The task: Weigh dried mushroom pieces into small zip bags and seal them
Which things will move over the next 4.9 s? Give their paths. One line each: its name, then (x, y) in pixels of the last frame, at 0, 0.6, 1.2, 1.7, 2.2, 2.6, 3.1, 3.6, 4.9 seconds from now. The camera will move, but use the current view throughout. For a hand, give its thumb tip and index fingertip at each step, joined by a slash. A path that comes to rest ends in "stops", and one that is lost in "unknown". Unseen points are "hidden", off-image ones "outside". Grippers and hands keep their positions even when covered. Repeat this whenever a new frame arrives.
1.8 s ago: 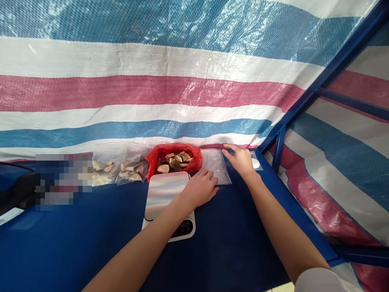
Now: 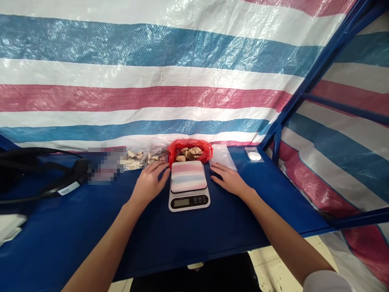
clear zip bag for mushroom pieces: (157, 154) (157, 154) (157, 154) (157, 154) (157, 154) (158, 152) (157, 153) (171, 154) (177, 166)
left hand: (169, 171)/(171, 165) (165, 182)/(166, 172) (165, 182)/(166, 172) (165, 182)/(165, 173) (161, 166)/(167, 156) (159, 163)/(168, 158) (157, 155)/(160, 148) (167, 157)/(163, 150) (165, 163)/(163, 158)
right hand: (212, 176)/(208, 167) (211, 180)/(207, 170) (211, 180)/(208, 170) (211, 179)/(207, 171) (209, 178)/(205, 171) (209, 178)/(204, 171) (211, 176)/(205, 171) (201, 167)/(195, 159) (189, 162)/(190, 161)

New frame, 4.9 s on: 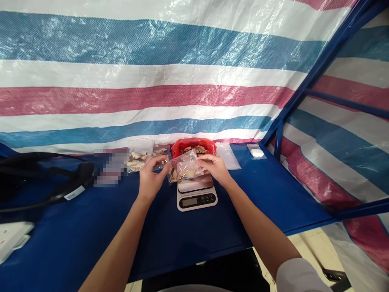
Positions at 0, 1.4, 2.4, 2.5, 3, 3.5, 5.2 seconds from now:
clear zip bag for mushroom pieces: (184, 166) (182, 161) (183, 162) (184, 162) (182, 162) (183, 164) (183, 155)
left hand: (171, 163)/(169, 158) (191, 152)/(189, 157) (191, 155)/(189, 159) (190, 155)/(187, 160) (189, 152)/(186, 159) (184, 156)/(178, 160) (184, 163)/(180, 157)
right hand: (196, 162)/(195, 161) (189, 157)/(190, 162) (190, 155)/(191, 159) (192, 154)/(193, 157) (189, 156)/(190, 159) (193, 157)/(193, 159) (196, 147)/(195, 149)

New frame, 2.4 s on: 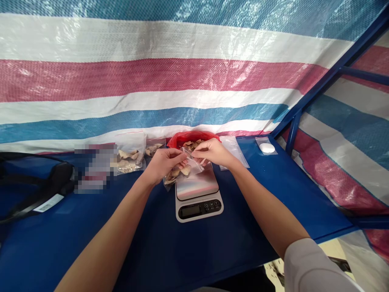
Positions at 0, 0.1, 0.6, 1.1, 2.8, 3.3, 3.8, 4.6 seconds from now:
clear zip bag for mushroom pieces: (182, 167) (183, 166) (180, 167) (182, 168) (182, 159) (185, 144) (189, 136) (182, 133)
left hand: (192, 156)/(189, 160) (190, 156)/(187, 160) (189, 152)/(185, 159) (183, 157)/(176, 161) (184, 165)/(178, 157) (180, 147)/(174, 143) (183, 135)/(177, 129) (172, 128)/(164, 122)
right hand: (191, 155)/(191, 159) (192, 153)/(194, 157) (189, 156)/(191, 158) (194, 157)/(194, 159) (197, 146)/(196, 147) (202, 128)/(201, 125) (206, 125)/(205, 125) (197, 128)/(195, 131)

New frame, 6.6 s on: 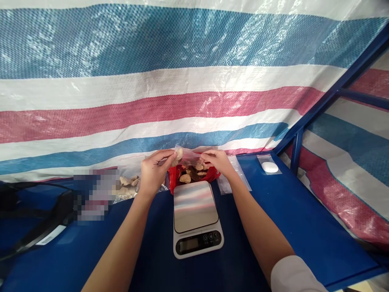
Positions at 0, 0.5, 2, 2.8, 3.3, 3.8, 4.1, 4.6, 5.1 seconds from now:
clear zip bag for mushroom pieces: (189, 158) (190, 161) (192, 157) (191, 152) (193, 151) (191, 154) (193, 153) (192, 153) (189, 157)
left hand: (176, 156)/(176, 154) (178, 157)/(181, 157) (180, 156)/(178, 153) (178, 145)/(179, 146) (181, 144)/(181, 145) (180, 148)/(179, 149) (183, 144)/(183, 145) (182, 145)/(180, 146) (179, 157)/(178, 155)

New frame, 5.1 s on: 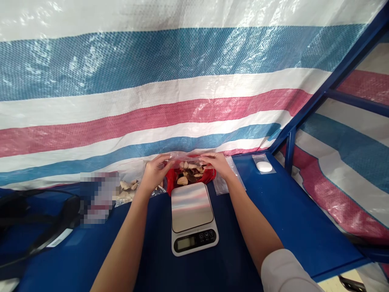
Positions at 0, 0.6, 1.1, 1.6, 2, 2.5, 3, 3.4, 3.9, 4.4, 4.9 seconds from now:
clear zip bag for mushroom pieces: (185, 161) (180, 162) (180, 159) (178, 160) (173, 162) (170, 162) (171, 165) (172, 164) (173, 163) (167, 164) (165, 169)
left hand: (174, 162)/(174, 160) (167, 161)/(168, 160) (169, 155)/(169, 155) (166, 156)/(165, 156) (161, 158)/(162, 157) (154, 159)/(156, 158) (158, 160)/(159, 159) (161, 167)/(161, 163) (159, 162)/(159, 161) (159, 164)/(158, 161) (150, 170)/(153, 169)
right hand: (200, 157)/(199, 157) (191, 163)/(191, 162) (191, 161)/(192, 160) (190, 162)/(189, 162) (186, 166)/(185, 165) (185, 162)/(185, 161) (182, 165)/(183, 164) (185, 163)/(187, 162) (187, 161)/(188, 159) (181, 163)/(181, 162) (186, 168)/(186, 162)

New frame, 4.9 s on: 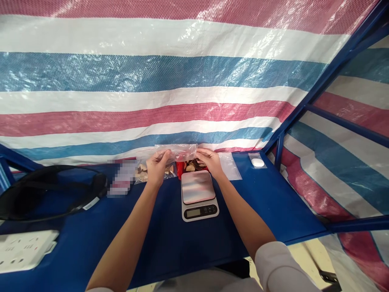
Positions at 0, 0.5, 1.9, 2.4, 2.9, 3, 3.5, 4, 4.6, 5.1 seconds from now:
clear zip bag for mushroom pieces: (180, 153) (188, 166) (195, 182) (215, 177) (230, 168) (231, 167) stops
left hand: (170, 151)/(170, 152) (182, 164)/(181, 164) (195, 163)/(194, 163) (213, 162)/(212, 164) (222, 164)/(223, 162) (228, 169)/(229, 166) (234, 179)/(232, 175) (234, 179)/(231, 175) (234, 182)/(230, 175) (213, 177)/(210, 170)
right hand: (196, 154)/(195, 150) (203, 166)/(202, 164) (206, 166)/(205, 161) (220, 162)/(218, 163) (235, 156)/(234, 156) (234, 154)/(233, 154) (228, 153)/(226, 151) (230, 159)/(223, 156) (224, 163)/(218, 161) (231, 171)/(225, 167)

